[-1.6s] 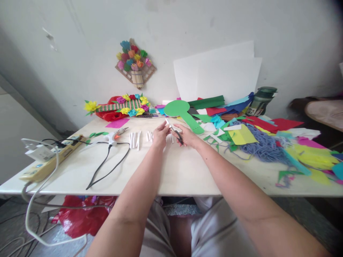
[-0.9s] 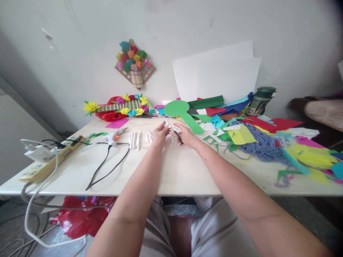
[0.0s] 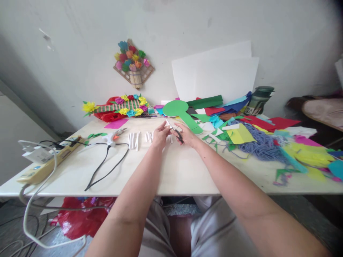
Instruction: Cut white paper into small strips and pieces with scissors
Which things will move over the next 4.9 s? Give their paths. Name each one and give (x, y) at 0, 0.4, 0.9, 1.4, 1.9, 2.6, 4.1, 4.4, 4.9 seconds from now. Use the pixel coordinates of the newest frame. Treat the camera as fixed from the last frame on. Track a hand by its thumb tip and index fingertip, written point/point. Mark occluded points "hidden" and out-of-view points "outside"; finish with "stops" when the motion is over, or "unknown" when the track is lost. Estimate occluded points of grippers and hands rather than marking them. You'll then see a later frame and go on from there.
black-handled scissors: (176, 132) (175, 132) (175, 133) (177, 132) (179, 131) (178, 131) (180, 128) (182, 127) (182, 125)
left hand: (171, 126)/(167, 121) (172, 125)/(165, 120) (170, 125)/(166, 121) (172, 126)/(168, 120) (174, 126)/(169, 120) (173, 127)/(169, 122) (176, 128)/(171, 122) stops
right hand: (170, 130)/(173, 123) (170, 131)/(173, 122) (169, 133)/(174, 122) (171, 130)/(175, 122) (173, 128)/(176, 122) (172, 130)/(176, 122) (174, 128)/(179, 123) (177, 127)/(179, 125) (177, 128)/(179, 124)

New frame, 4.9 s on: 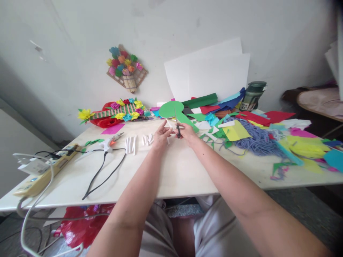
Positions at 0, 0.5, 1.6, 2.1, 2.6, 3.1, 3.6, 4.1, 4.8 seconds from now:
black-handled scissors: (177, 126) (175, 127) (177, 125) (179, 125) (180, 123) (184, 121) (184, 120) (186, 119) (180, 122)
small folded white paper: (171, 127) (171, 128) (171, 130) (172, 130) (171, 129) (174, 128) (174, 130) (178, 130) (174, 131)
left hand: (174, 129)/(167, 120) (169, 125)/(168, 126) (169, 127)/(169, 131) (171, 127)/(169, 131) (168, 126)/(169, 128) (171, 128)/(170, 128) (174, 131)/(172, 135) (180, 133)/(177, 136) (175, 133)/(174, 137)
right hand: (173, 130)/(174, 125) (172, 133)/(171, 127) (173, 130)/(175, 124) (175, 131)/(177, 124) (175, 128)/(177, 122) (178, 122)/(181, 120) (177, 124)/(182, 119) (180, 122)/(184, 118) (176, 126)/(177, 122)

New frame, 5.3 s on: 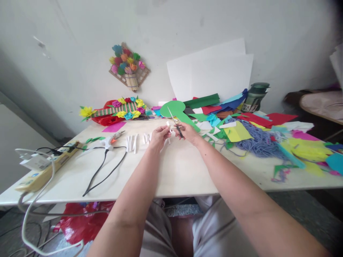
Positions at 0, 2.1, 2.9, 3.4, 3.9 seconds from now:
black-handled scissors: (176, 126) (171, 132) stops
left hand: (171, 127)/(170, 128) (166, 126)/(162, 125) stops
right hand: (172, 130)/(173, 128) (170, 138)/(170, 135) (170, 137)/(171, 133) stops

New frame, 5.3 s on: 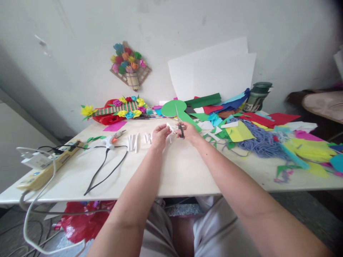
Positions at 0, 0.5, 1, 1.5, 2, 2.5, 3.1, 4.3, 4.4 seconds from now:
black-handled scissors: (180, 125) (177, 127) (185, 121) (185, 121) (182, 122) (185, 121) (187, 120) (175, 130) (173, 131)
small folded white paper: (171, 128) (171, 129) (175, 131) (176, 129) (175, 128) (179, 131) (179, 131) (168, 125) (167, 125)
left hand: (170, 127)/(166, 126) (167, 123)/(167, 127) (171, 128)/(169, 128) (179, 135)/(178, 133) (177, 133)/(174, 132) (180, 135)/(178, 135) (180, 134)/(177, 136) (169, 126)/(167, 124) (169, 126)/(166, 125)
right hand: (173, 130)/(176, 126) (174, 135)/(174, 128) (178, 124)/(182, 121) (179, 123)/(182, 120) (176, 127)/(179, 122) (178, 126)/(182, 121) (181, 124)/(184, 120) unknown

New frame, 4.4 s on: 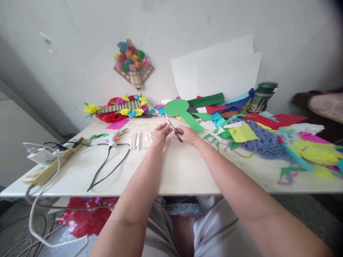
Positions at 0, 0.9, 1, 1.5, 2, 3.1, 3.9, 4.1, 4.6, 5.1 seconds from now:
black-handled scissors: (175, 130) (175, 130) (175, 130) (175, 130) (174, 129) (173, 128) (184, 123) (188, 121) (188, 121) (185, 123)
small folded white paper: (169, 124) (169, 125) (169, 125) (169, 126) (170, 127) (169, 127) (179, 125) (182, 128) (178, 129) (174, 128)
left hand: (171, 125)/(168, 124) (170, 125)/(167, 124) (170, 125)/(167, 124) (172, 126)/(169, 121) (173, 126)/(169, 119) (171, 125)/(168, 121) (178, 130)/(177, 125) (180, 133)/(181, 128) (176, 127)/(174, 125) (171, 123)/(169, 129)

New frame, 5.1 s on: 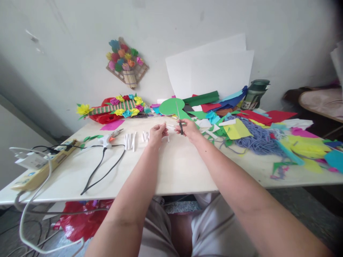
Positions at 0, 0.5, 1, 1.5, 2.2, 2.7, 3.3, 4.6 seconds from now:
black-handled scissors: (180, 122) (179, 122) (179, 125) (176, 128) (174, 130) (174, 130) (178, 129) (173, 130)
small folded white paper: (170, 127) (171, 127) (169, 127) (163, 126) (161, 126) (161, 126) (156, 126) (161, 127)
left hand: (166, 123)/(165, 128) (166, 123)/(166, 125) (166, 123)/(165, 124) (159, 123)/(159, 125) (157, 124)/(157, 125) (157, 124)/(157, 125) (152, 124)/(152, 125) (156, 125)/(157, 125)
right hand: (174, 125)/(177, 122) (173, 125)/(176, 122) (173, 128)/(175, 124) (174, 135)/(175, 130) (176, 139)/(176, 131) (176, 139)/(176, 132) (176, 135)/(180, 128) (175, 138)/(175, 129)

